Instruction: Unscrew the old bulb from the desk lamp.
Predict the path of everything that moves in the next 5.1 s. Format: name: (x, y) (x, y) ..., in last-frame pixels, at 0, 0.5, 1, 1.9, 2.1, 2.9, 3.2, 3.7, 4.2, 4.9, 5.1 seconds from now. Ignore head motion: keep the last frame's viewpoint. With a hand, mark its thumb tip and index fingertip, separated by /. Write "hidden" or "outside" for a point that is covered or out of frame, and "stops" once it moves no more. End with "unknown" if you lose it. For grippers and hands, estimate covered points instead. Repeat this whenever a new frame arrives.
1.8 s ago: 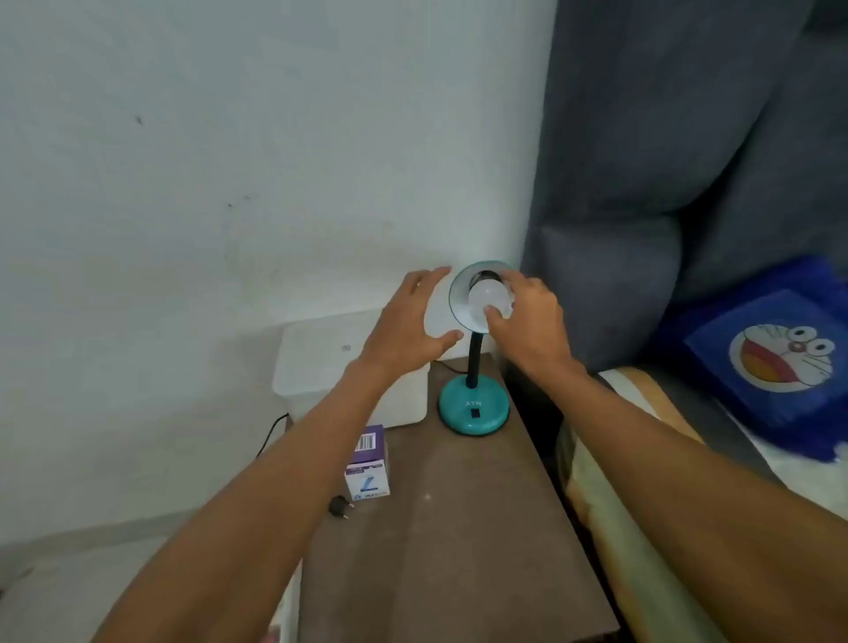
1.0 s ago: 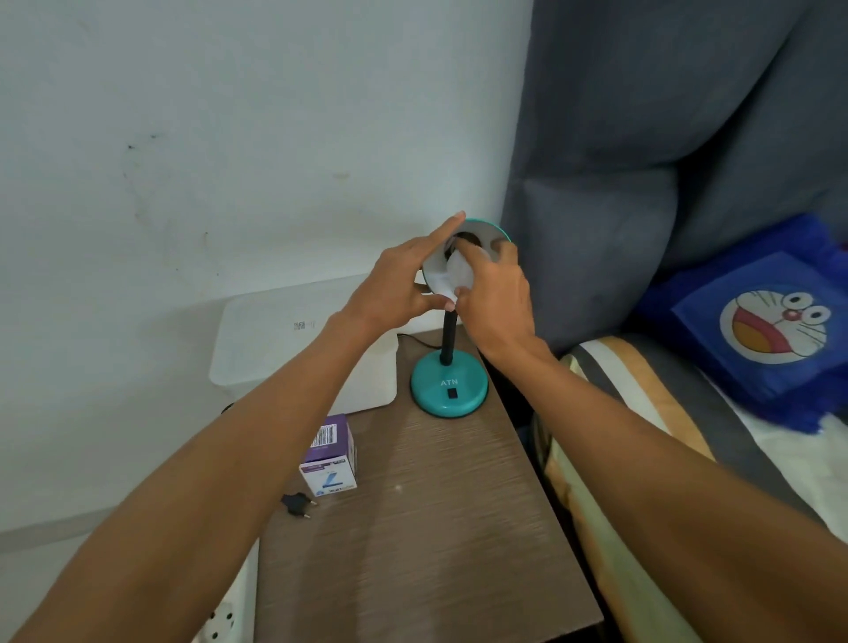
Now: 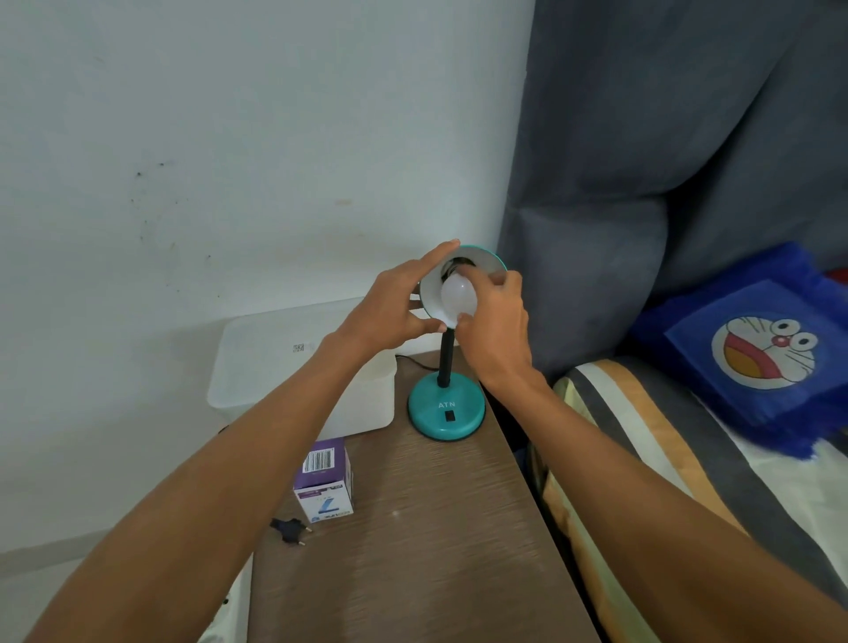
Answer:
small white light bulb: (458, 294) (462, 292) (457, 293) (458, 291) (458, 289) (458, 295) (458, 293) (459, 291) (461, 292) (464, 347) (432, 403)
left hand: (448, 327)/(452, 244) (449, 328)/(454, 246) (448, 326)/(454, 243) (448, 327)/(451, 245) (451, 323)/(453, 245) (450, 327)/(453, 245) (448, 327)/(452, 246) (450, 325)/(453, 246) (447, 327)/(450, 246) (394, 365)/(379, 300) (347, 427)/(335, 382)
right hand: (458, 314)/(465, 267) (449, 303)/(476, 268) (452, 316)/(463, 267) (451, 308)/(471, 266) (446, 304)/(468, 262) (455, 315)/(463, 271) (456, 313)/(469, 269) (450, 303)/(469, 267) (457, 317)/(459, 268) (444, 361)/(467, 320) (419, 416)/(430, 373)

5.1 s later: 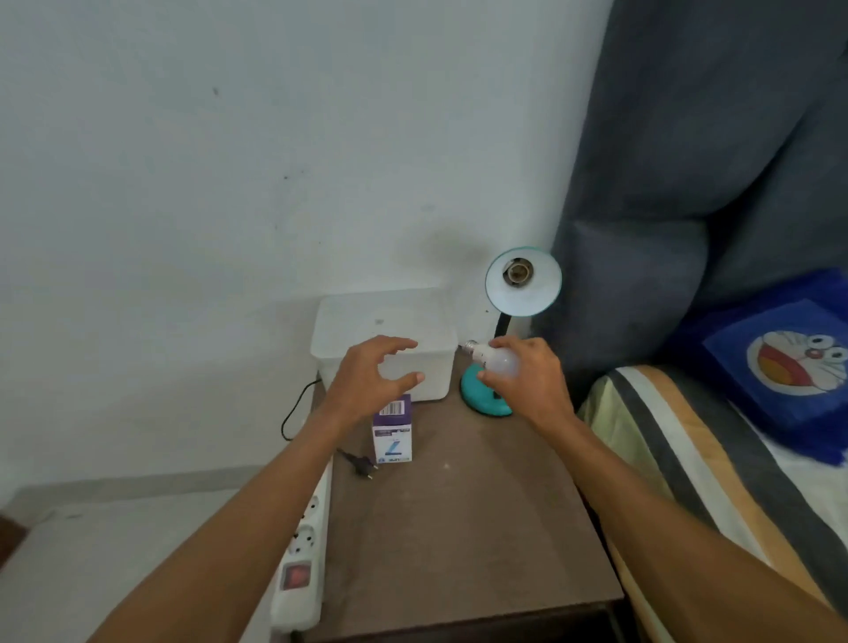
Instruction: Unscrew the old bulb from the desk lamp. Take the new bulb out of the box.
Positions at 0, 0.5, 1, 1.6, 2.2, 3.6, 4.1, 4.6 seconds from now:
small white light bulb: (494, 358) (452, 418) (441, 418) (421, 420) stops
left hand: (423, 375)/(415, 342) (402, 444)/(393, 394) (401, 440)/(382, 389) (400, 441)/(380, 392) (399, 444)/(380, 393) (398, 441)/(388, 416) (398, 442)/(389, 399) (402, 445)/(378, 375)
right hand: (480, 373)/(491, 343) (461, 436)/(472, 410) (454, 439)/(466, 406) (398, 415)/(393, 399) (392, 420)/(385, 403) (397, 412)/(391, 406) (392, 403)/(386, 393) (387, 400)/(399, 396)

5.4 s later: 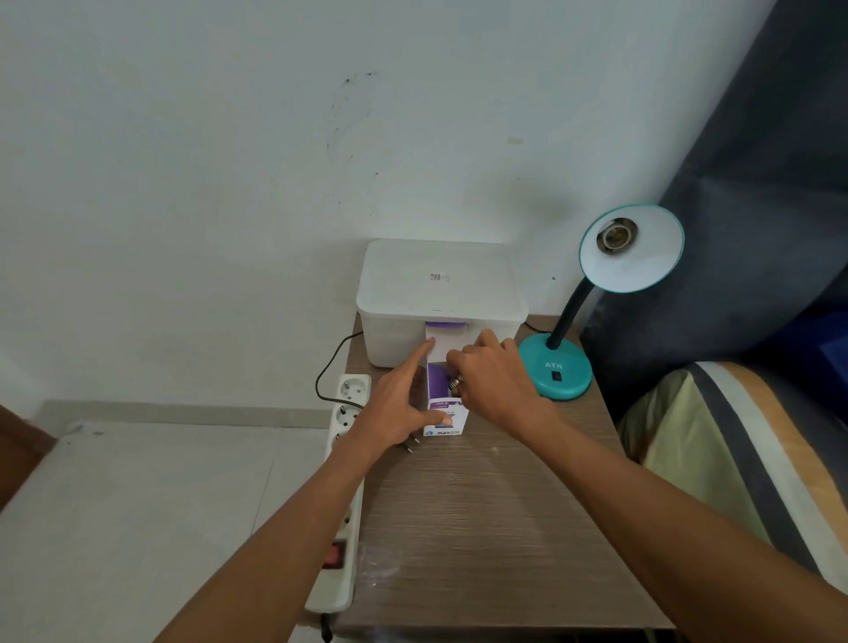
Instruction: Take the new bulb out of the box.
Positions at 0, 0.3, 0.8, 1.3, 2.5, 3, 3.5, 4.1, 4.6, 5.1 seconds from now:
large white light bulb: (456, 388) (456, 388) (455, 375) (507, 390) (505, 422) (497, 418) (491, 416) (498, 414) (504, 411) (568, 394)
purple and white bulb carton: (445, 400) (447, 400) (446, 400) (447, 400) (447, 399) (446, 396) (444, 396) (449, 399) (443, 390) (448, 375)
left hand: (456, 423)/(432, 340) (455, 422)/(430, 339) (456, 426)/(432, 340) (456, 424)/(419, 334) (453, 421)/(437, 360) (446, 418)/(442, 352) (446, 419)/(429, 353) (450, 422)/(444, 357) (444, 402)/(438, 357) (446, 386)/(440, 344)
right hand: (456, 383)/(455, 366) (455, 380)/(453, 370) (450, 361)/(448, 343) (491, 331)/(487, 340) (466, 388)/(469, 374) (466, 379)/(466, 369) (463, 378)/(463, 367) (463, 393)/(463, 380) (490, 378)/(496, 353) (573, 347)/(562, 332)

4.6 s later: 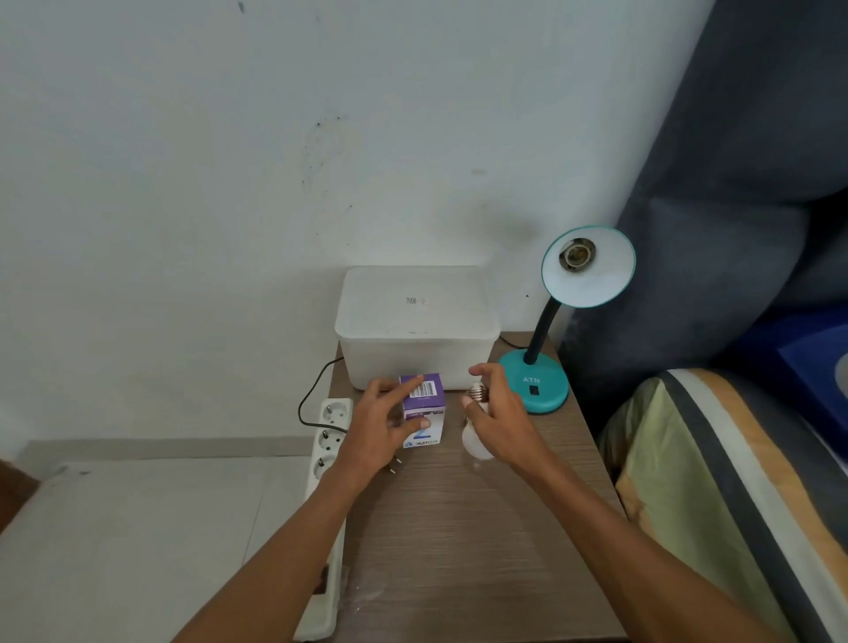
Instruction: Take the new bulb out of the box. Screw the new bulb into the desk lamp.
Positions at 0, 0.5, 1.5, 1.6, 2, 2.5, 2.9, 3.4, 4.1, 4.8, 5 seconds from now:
large white light bulb: (480, 427) (537, 407) (626, 288) (623, 284) (609, 278) (588, 273) stops
left hand: (424, 421)/(416, 377) (425, 405)/(418, 364) (573, 315)/(591, 213) (569, 313)/(591, 215) (565, 308)/(592, 220) (565, 308)/(591, 222) stops
right hand: (465, 395)/(469, 370) (541, 361)/(530, 347) (612, 302)/(648, 271) (609, 295)/(645, 269) (594, 290)/(629, 256) (582, 287)/(604, 246) (588, 289)/(606, 248) (598, 252)/(621, 258) (580, 270)/(619, 253) (582, 276)/(618, 252) (588, 257)/(621, 254)

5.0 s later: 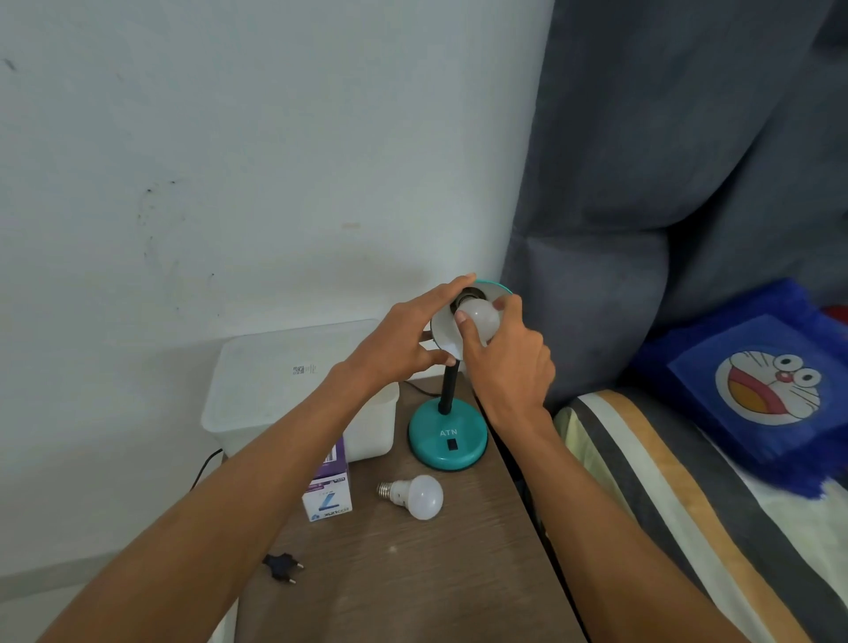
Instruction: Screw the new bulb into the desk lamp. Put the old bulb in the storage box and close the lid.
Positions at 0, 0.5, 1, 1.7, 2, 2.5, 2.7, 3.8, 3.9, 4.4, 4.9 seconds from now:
left hand: (456, 361)/(469, 276) (458, 359)/(469, 277) (456, 358)/(467, 277) (458, 358)/(469, 278) (457, 357)/(468, 277) (457, 359)/(468, 277) (456, 358)/(467, 276) (256, 388)/(215, 349) (260, 393)/(217, 355) (270, 393)/(213, 361) (250, 413)/(183, 362)
right hand: (467, 310)/(502, 301) (459, 336)/(490, 305) (459, 330)/(476, 301) (456, 334)/(482, 301) (465, 314)/(507, 309) (460, 327)/(498, 306) (458, 325)/(503, 303) (343, 361)/(372, 330) (345, 371)/(384, 340) (347, 374)/(387, 342) (342, 388)/(391, 339)

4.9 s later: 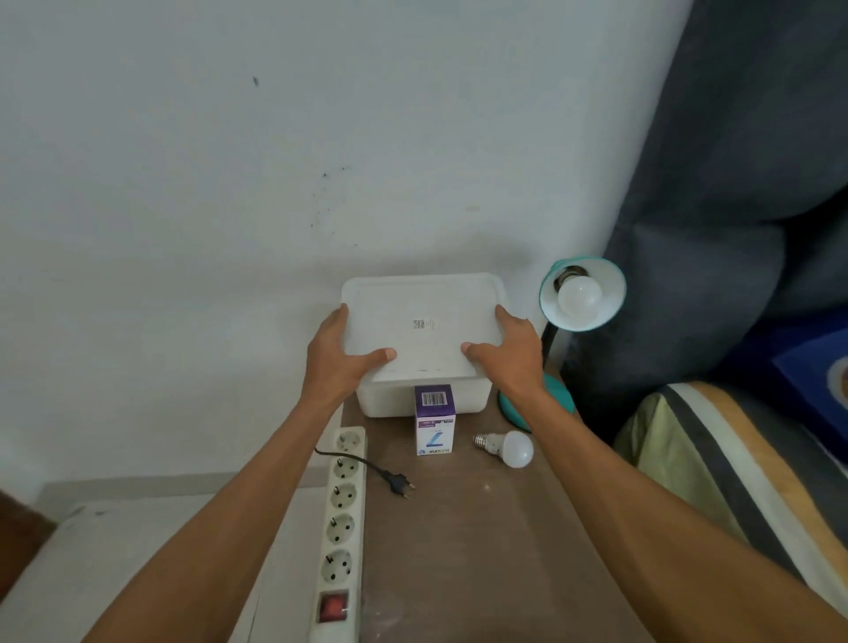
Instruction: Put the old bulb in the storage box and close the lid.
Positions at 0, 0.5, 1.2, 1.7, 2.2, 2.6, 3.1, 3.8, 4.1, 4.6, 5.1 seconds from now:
small white light bulb: (507, 447) (507, 447) (507, 447) (507, 447) (509, 448) (497, 442) (506, 419) (430, 347) (424, 354) (427, 356) (445, 356)
white plastic storage box lid: (423, 326) (462, 501) (483, 575) (484, 579) stops
left hand: (392, 353)/(340, 310) (424, 548)/(361, 477) (450, 615)/(389, 547) (451, 600)/(394, 533) (402, 404)/(353, 368) (403, 351)/(343, 318) (410, 361)/(354, 321) (407, 364)/(351, 320) (405, 364)/(350, 319) (407, 363)/(355, 320) (404, 369)/(344, 326)
right hand: (464, 342)/(503, 307) (515, 527)/(557, 471) (531, 601)/(568, 543) (536, 599)/(566, 545) (505, 467)/(516, 438) (490, 449)/(493, 420) (499, 429)/(500, 406) (432, 355)/(425, 335) (435, 359)/(419, 338) (427, 356)/(423, 338) (447, 342)/(452, 315)

